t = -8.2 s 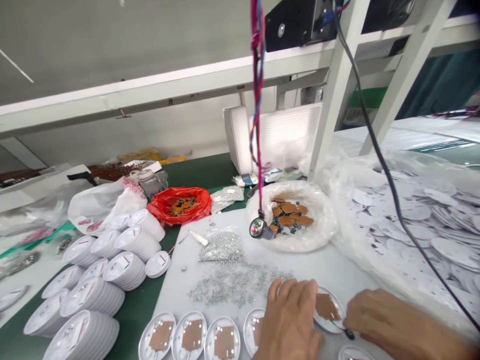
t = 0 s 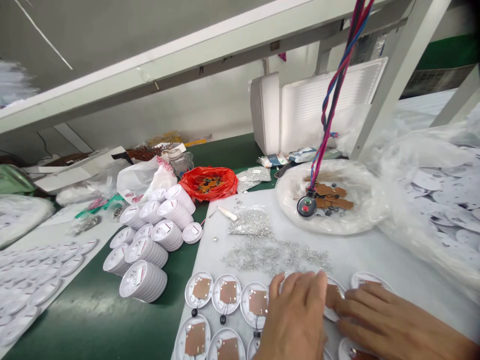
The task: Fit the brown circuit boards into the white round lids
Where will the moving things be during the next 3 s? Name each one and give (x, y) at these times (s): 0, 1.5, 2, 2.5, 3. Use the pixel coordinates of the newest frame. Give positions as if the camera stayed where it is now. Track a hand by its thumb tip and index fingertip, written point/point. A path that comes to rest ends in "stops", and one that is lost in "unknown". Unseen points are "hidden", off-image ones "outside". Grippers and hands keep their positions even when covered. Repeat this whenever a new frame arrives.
left hand: (323, 326)/(326, 280) (326, 325)/(322, 268) (335, 339)/(323, 268) (298, 339)/(297, 274) (301, 333)/(298, 276)
right hand: (354, 336)/(344, 332) (335, 311)/(323, 309) unknown

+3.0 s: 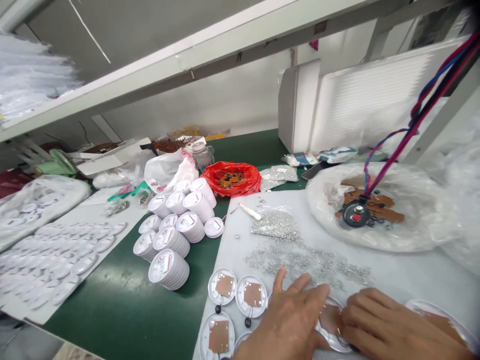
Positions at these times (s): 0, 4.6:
left hand: (334, 351)/(333, 288) (266, 335)/(286, 289)
right hand: (338, 332)/(328, 319) (291, 337)/(283, 330)

